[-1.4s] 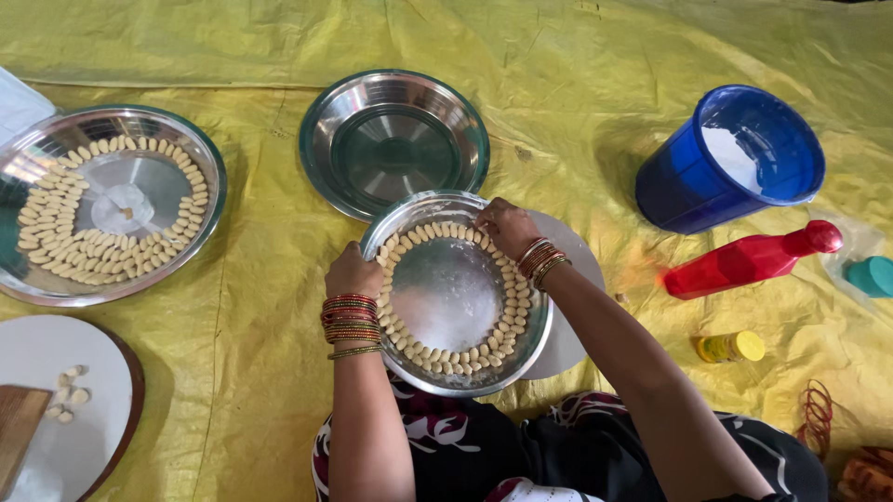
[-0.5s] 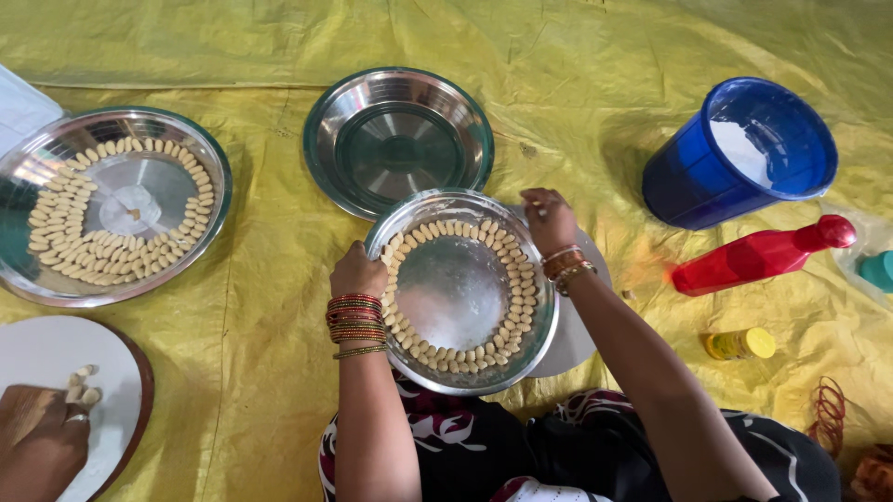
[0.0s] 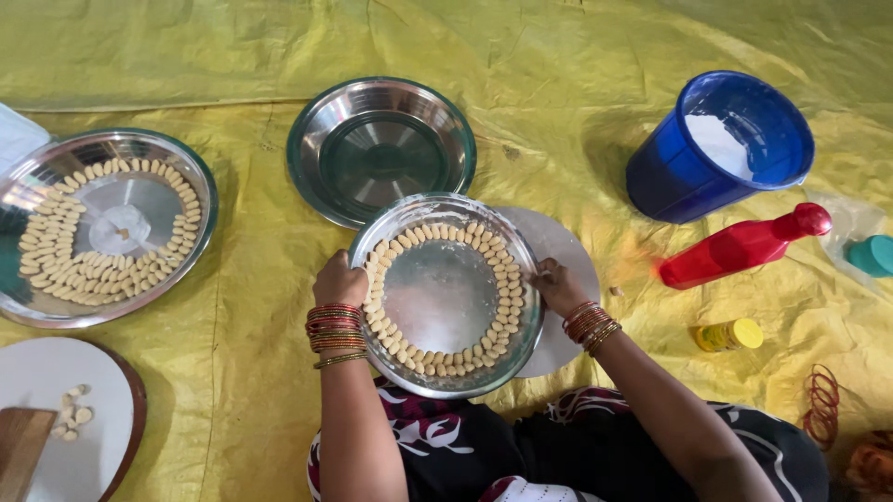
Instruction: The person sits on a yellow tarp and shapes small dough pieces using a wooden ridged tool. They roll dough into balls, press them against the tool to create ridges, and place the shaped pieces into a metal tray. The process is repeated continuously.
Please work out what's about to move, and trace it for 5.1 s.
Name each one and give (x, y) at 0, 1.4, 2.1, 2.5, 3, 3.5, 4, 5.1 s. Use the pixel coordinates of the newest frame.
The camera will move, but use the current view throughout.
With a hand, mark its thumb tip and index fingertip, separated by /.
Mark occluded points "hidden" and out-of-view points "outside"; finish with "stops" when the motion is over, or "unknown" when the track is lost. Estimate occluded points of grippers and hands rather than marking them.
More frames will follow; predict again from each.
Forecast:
small steel tray of shaped dough: (445, 294) (543, 150) (550, 148) stops
ridged wooden tool: hidden (464, 319) (463, 319) (493, 304) (514, 297) stops
left hand: (357, 267)/(351, 261) (373, 235)/(374, 238) (441, 285)/(436, 279) (474, 336)/(475, 295) (493, 352)/(499, 307) (398, 274)/(394, 260) (411, 291)/(399, 289) (396, 254)/(390, 252)
right hand: (526, 277)/(534, 278) (570, 196)/(589, 202) (473, 343)/(471, 294) (496, 329)/(522, 296) (524, 314)/(541, 276) (526, 312)/(511, 282) (424, 264)/(423, 254) (412, 280)/(403, 252)

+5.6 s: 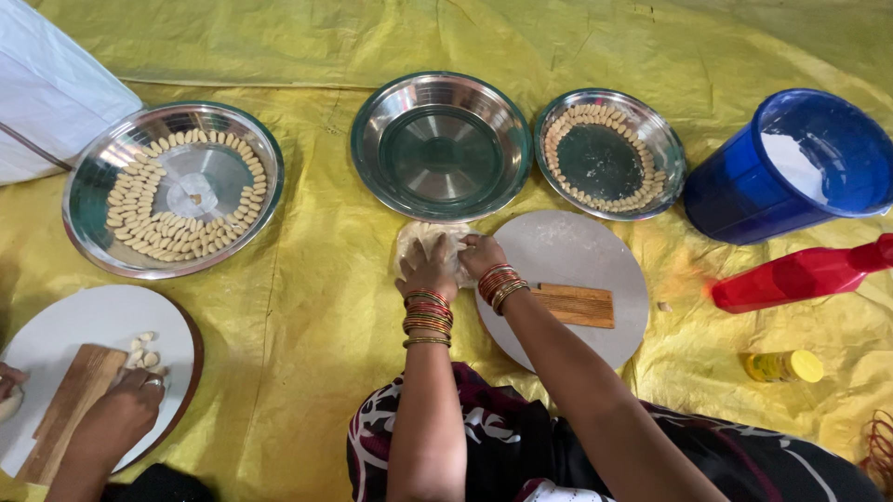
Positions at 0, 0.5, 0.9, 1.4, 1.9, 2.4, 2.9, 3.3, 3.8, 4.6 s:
ridged wooden tool: (564, 304) (564, 304) (564, 304) (564, 304) (564, 304) (564, 304) (554, 300) (516, 266) (514, 264) (496, 271)
lump of dough: hidden hidden (473, 276) (593, 273) (620, 272) (608, 292) (621, 303) (596, 296) (580, 295) (553, 293)
left hand: (450, 273)/(439, 235) (460, 272)/(446, 244) (450, 256)/(431, 238) (445, 269)/(445, 257) (458, 251)/(452, 253) (456, 275)/(442, 266) (525, 316)/(528, 283) (502, 302)/(486, 269) (502, 298)/(491, 268) (537, 263)/(559, 275)
right hand: (465, 255)/(460, 243) (458, 255)/(448, 252) (475, 276)/(457, 274) (605, 267)/(593, 255) (637, 260)/(620, 260) (614, 267)/(615, 268) (661, 256)/(643, 278) (614, 279)/(597, 284) (562, 306)/(569, 306) (561, 289)/(553, 268)

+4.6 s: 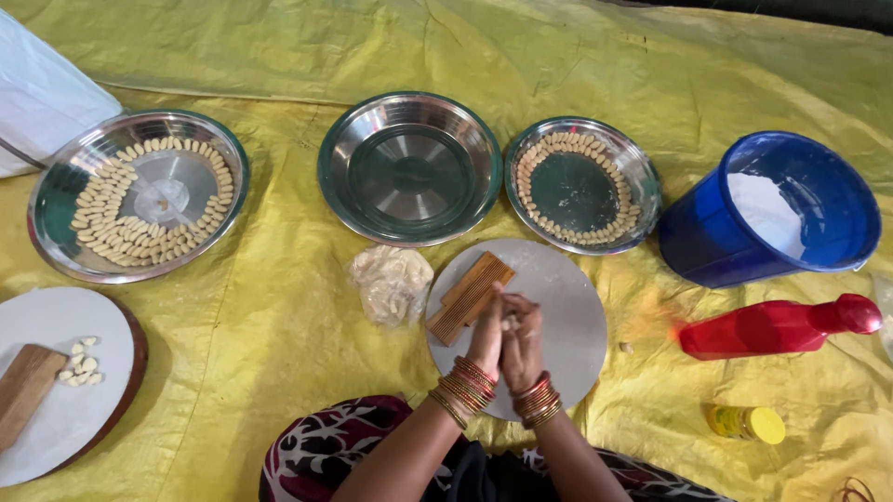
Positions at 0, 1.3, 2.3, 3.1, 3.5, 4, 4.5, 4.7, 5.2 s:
lump of dough: (508, 322) hidden (555, 308) (490, 319) hidden hidden hidden hidden (470, 287)
left hand: (495, 289)/(520, 302) (523, 317)/(492, 257) (494, 277)/(524, 291) (480, 259)/(485, 297) (574, 337)/(554, 328) (498, 294)/(472, 247) (550, 325)/(535, 275) (575, 355)/(554, 298) (436, 261)/(471, 265)
right hand: (511, 319)/(509, 296) (516, 317)/(483, 301) (590, 276)/(555, 304) (555, 295)/(545, 255) (572, 290)/(519, 264) (497, 323)/(477, 304) (531, 318)/(500, 301) (569, 294)/(544, 299) (467, 318)/(461, 303)

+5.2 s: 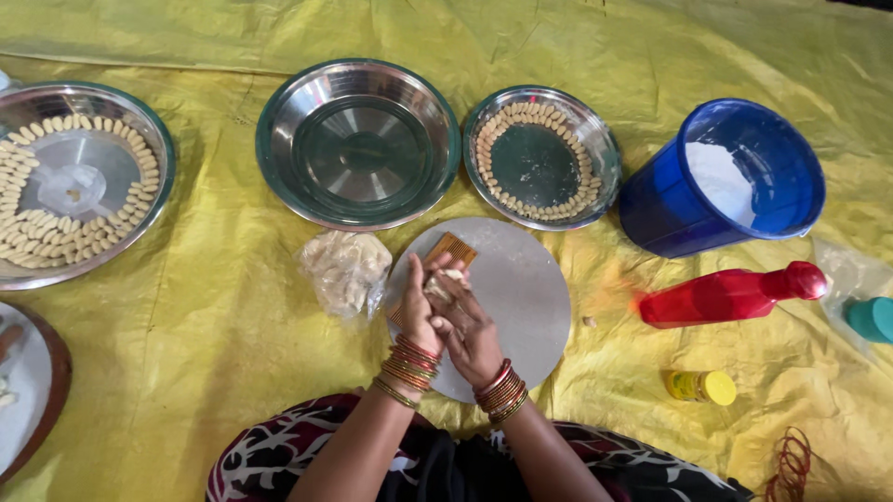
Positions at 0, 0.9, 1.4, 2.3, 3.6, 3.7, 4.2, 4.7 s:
lump of dough: (445, 283) hidden hidden (539, 302) hidden hidden (482, 321) (542, 301)
left hand: (406, 257)/(444, 258) (531, 310)/(531, 304) (506, 304)/(486, 251) (470, 266)/(460, 239) (560, 340)/(536, 284) (540, 323)/(506, 267) (479, 283)/(459, 240) (506, 296)/(505, 306)
right hand: (443, 318)/(436, 301) (546, 273)/(504, 260) (519, 309)/(471, 284) (529, 284)/(517, 299) (531, 302)/(487, 279) (520, 315)/(462, 291) (498, 306)/(472, 289) (584, 271)/(545, 283)

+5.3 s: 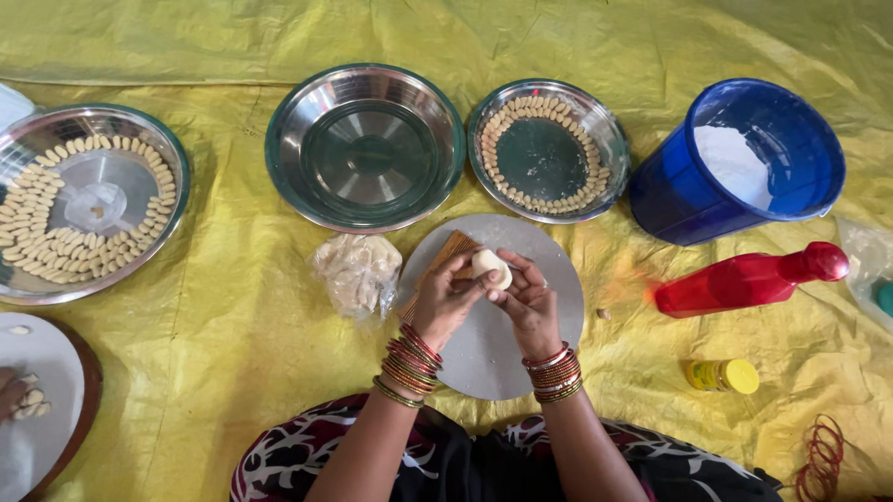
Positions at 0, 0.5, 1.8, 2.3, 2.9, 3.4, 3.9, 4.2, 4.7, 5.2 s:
lump of dough: (490, 269) (511, 290) (498, 271) (486, 266) (507, 283) (514, 291) (477, 278) (496, 277) (497, 281) (514, 293)
left hand: (495, 277)/(487, 254) (488, 289)/(500, 270) (485, 260)/(490, 268) (490, 273)/(490, 259) (487, 284)/(489, 276) (511, 286)/(511, 286) (453, 252)/(485, 282) (496, 284)/(500, 280) (495, 283)/(494, 274) (505, 285)/(499, 289)
right hand: (492, 292)/(501, 254) (517, 283)/(515, 273) (496, 291)/(502, 256) (499, 291)/(508, 254) (505, 283)/(505, 267) (523, 276)/(510, 280) (477, 302)/(483, 254) (491, 290)/(497, 260) (505, 289)/(509, 267) (526, 274)/(512, 283)

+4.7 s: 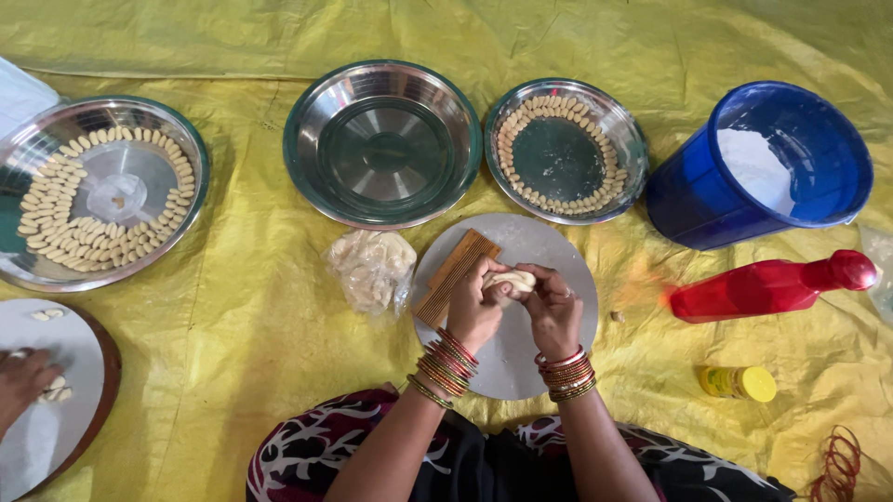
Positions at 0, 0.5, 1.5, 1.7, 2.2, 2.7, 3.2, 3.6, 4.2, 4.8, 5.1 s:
lump of dough: (511, 282) (527, 294) (512, 276) (517, 280) (527, 286) (506, 288) (447, 275) (499, 311) (480, 319) (493, 301) hidden
left hand: (508, 283)/(508, 275) (518, 286)/(512, 290) (511, 295)/(505, 245) (513, 291)/(513, 263) (511, 289)/(513, 276) (484, 254)/(480, 293) (471, 253)/(472, 252) (529, 295)/(529, 277) (475, 281)/(449, 230) (445, 253)/(495, 255) (495, 289)/(507, 260)
right hand: (518, 290)/(522, 268) (540, 275)/(525, 284) (515, 296)/(523, 252) (520, 291)/(520, 265) (532, 283)/(525, 280) (516, 283)/(510, 280) (468, 318)/(469, 286) (579, 273)/(532, 252) (495, 308)/(463, 291) (497, 302)/(490, 283) (522, 298)/(512, 265)

